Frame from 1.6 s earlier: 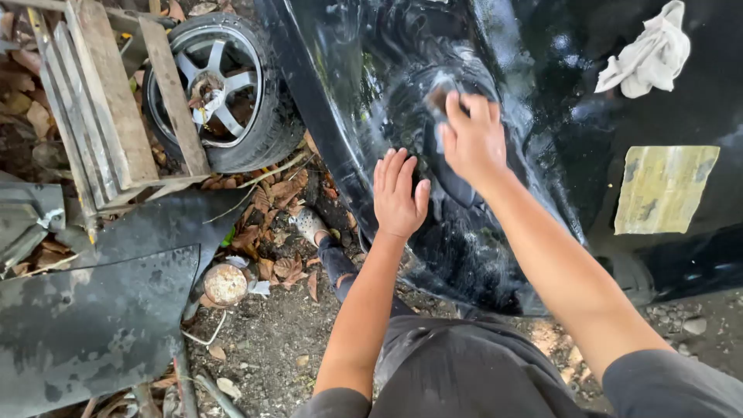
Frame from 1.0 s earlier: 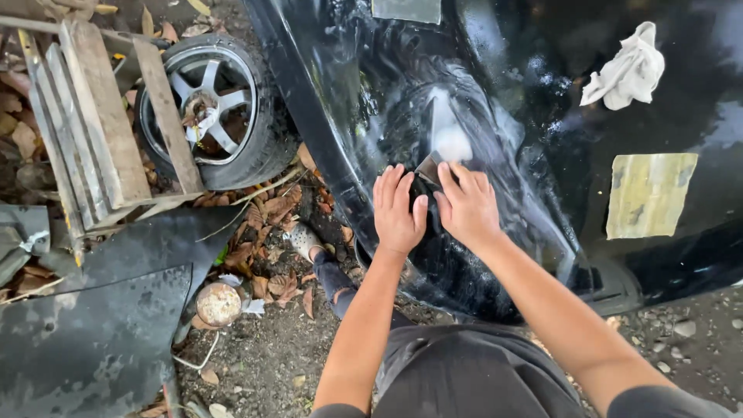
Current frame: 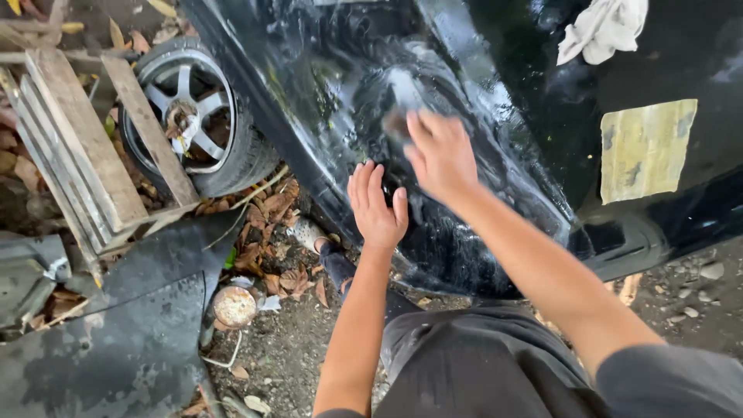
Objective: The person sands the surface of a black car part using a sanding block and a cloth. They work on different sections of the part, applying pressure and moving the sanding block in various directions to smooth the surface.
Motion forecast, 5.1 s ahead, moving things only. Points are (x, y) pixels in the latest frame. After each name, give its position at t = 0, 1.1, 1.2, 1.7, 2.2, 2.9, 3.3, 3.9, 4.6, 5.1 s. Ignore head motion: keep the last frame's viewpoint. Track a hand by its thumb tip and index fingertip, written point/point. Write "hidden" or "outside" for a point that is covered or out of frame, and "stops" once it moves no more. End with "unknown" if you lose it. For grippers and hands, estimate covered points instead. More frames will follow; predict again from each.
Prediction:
dark sanding block: (402, 128) (395, 104) (403, 155) (414, 165) (391, 104) (410, 146) (457, 214) (502, 222) (518, 227) (516, 228)
left hand: (400, 187)/(379, 166) (400, 186)/(377, 165) (400, 188)/(378, 165) (409, 187)/(384, 162) (410, 191)/(378, 164) (410, 193)/(383, 163) (404, 188)/(383, 160) (472, 155)/(433, 105) (466, 169)/(427, 124) (487, 220)/(452, 166)
right hand: (411, 151)/(410, 114) (404, 128)/(403, 92) (415, 179)/(412, 143) (427, 185)/(420, 158) (399, 130)/(398, 95) (421, 166)/(417, 135) (465, 235)/(462, 207) (502, 243)/(511, 215) (519, 235)/(525, 209) (518, 236)/(523, 212)

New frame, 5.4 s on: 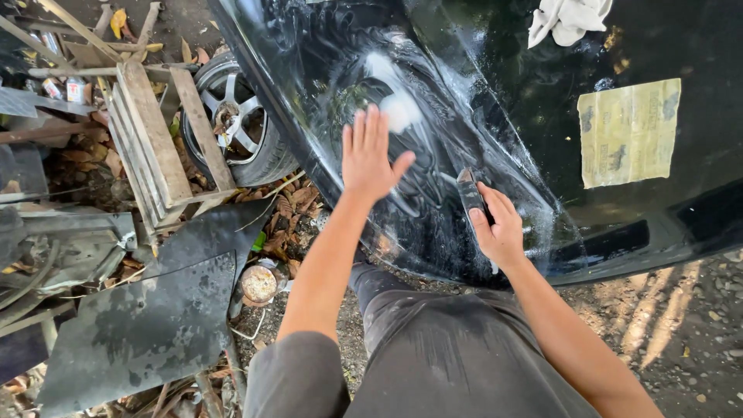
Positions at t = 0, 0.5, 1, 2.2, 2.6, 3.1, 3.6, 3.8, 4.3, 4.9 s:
dark sanding block: (472, 199) (493, 183) (397, 155) (400, 140) (407, 138) (367, 90) (400, 123) (377, 92) (395, 118) (379, 96)
off-white cloth rag: (569, 17) (569, 17) (569, 17) (521, 64) (522, 63) (521, 66) stops
left hand: (410, 153)/(378, 111) (447, 172)/(431, 140) (420, 167)/(396, 136) (415, 150)/(404, 121) (416, 138)/(405, 105) (385, 94)/(370, 66) (413, 132)/(403, 100) (394, 94)/(381, 67) (414, 133)/(404, 98) (395, 102)/(382, 70)
right hand: (474, 209)/(481, 186) (480, 192)/(489, 166) (525, 60)/outside (505, 86)/(517, 64) (506, 83)/(518, 61) (505, 85)/(516, 61) stops

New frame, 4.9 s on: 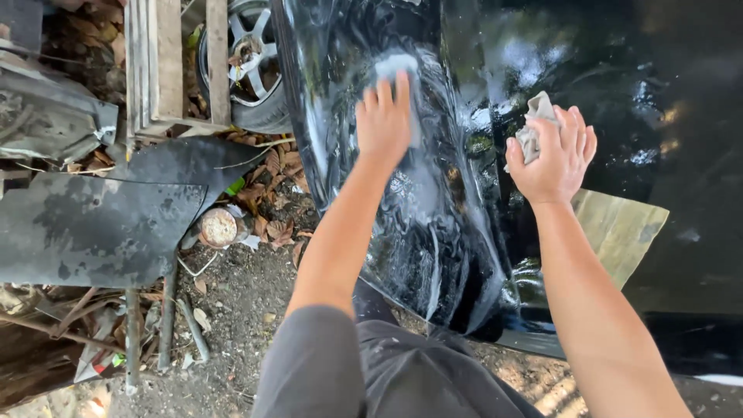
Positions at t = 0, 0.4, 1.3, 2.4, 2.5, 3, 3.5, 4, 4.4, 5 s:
dark sanding block: (387, 95) (378, 82) (388, 122) (375, 92) (390, 126) (383, 118) (388, 82) (402, 148) (408, 163) (391, 80)
left hand: (400, 108)/(398, 71) (388, 97)/(391, 58) (400, 137)/(406, 99) (399, 114)/(396, 77) (406, 140)/(405, 105) (402, 125)/(399, 90) (399, 103)/(406, 65) (413, 164)/(421, 128) (414, 168)/(423, 131) (404, 102)/(411, 62)

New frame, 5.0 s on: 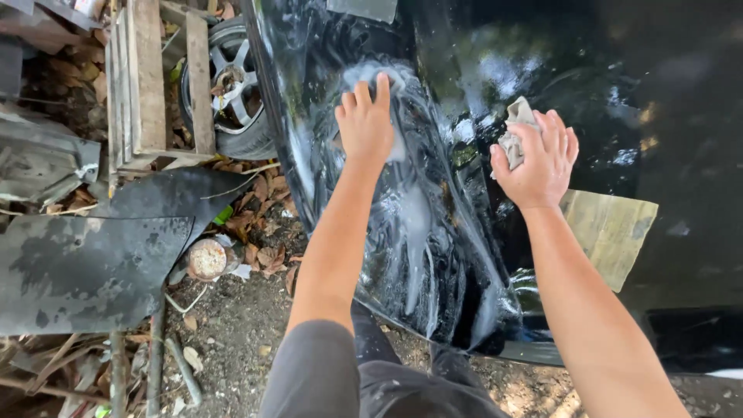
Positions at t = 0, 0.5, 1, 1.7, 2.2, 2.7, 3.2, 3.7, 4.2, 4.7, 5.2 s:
dark sanding block: (366, 100) (390, 150) (382, 165) (380, 159) (370, 153) (354, 98) (373, 149) (373, 156) (347, 118) (376, 169) (380, 177)
left hand: (380, 119)/(383, 81) (411, 156)/(401, 122) (396, 177)/(404, 142) (397, 169)/(393, 137) (392, 159)/(389, 129) (378, 113)/(369, 81) (387, 159)/(390, 123) (386, 165)/(398, 130) (374, 121)/(380, 87) (398, 179)/(407, 144) (400, 183)/(411, 153)

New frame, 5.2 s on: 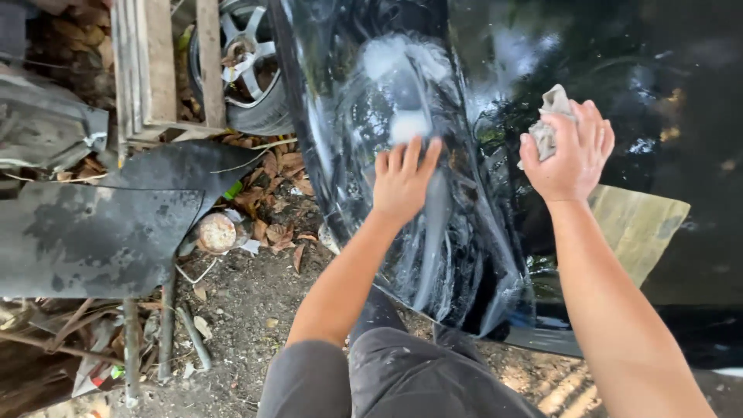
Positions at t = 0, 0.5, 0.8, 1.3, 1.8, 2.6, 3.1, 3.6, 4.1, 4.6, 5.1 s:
dark sanding block: (402, 164) (387, 98) (402, 150) (377, 90) (376, 131) (395, 149) (390, 138) (383, 155) (382, 156) (360, 200) (385, 171)
off-white cloth rag: (548, 124) (548, 125) (548, 125) (548, 124) (550, 122) (548, 123) (546, 127) (470, 193) (442, 234) (439, 226) (439, 226)
left hand: (421, 170)/(436, 140) (407, 116)/(419, 81) (419, 158)/(433, 125) (398, 100)/(403, 56) (395, 133)/(401, 96) (401, 151)/(413, 117) (405, 148)/(421, 112) (402, 172)/(427, 144) (403, 174)/(427, 147) (361, 226)/(362, 171) (346, 152)/(379, 137)
right hand: (529, 138)/(547, 121) (530, 141)/(547, 125) (531, 141)/(549, 124) (530, 138)/(546, 122) (531, 137)/(548, 120) (527, 135)/(546, 121) (527, 140)/(544, 125) (477, 185)/(490, 175) (424, 246)/(451, 239) (381, 250)/(417, 241) (354, 171)/(402, 174)

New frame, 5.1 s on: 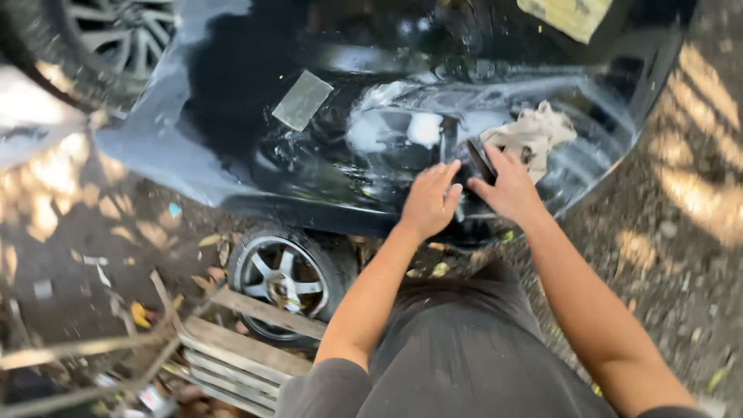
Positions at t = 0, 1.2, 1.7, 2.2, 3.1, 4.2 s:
dark sanding block: (478, 160) (472, 148) (410, 125) (449, 128) (416, 129) (429, 134)
left hand: (458, 183)/(452, 155) (397, 162)/(409, 116) (356, 145)/(355, 97) (356, 147)/(355, 103) (357, 144)/(356, 99) (356, 142)/(355, 96)
right hand: (470, 186)/(486, 148) (471, 155)/(488, 129) (396, 130)/(397, 107) (428, 133)/(436, 110) (411, 135)/(404, 114) (419, 143)/(422, 121)

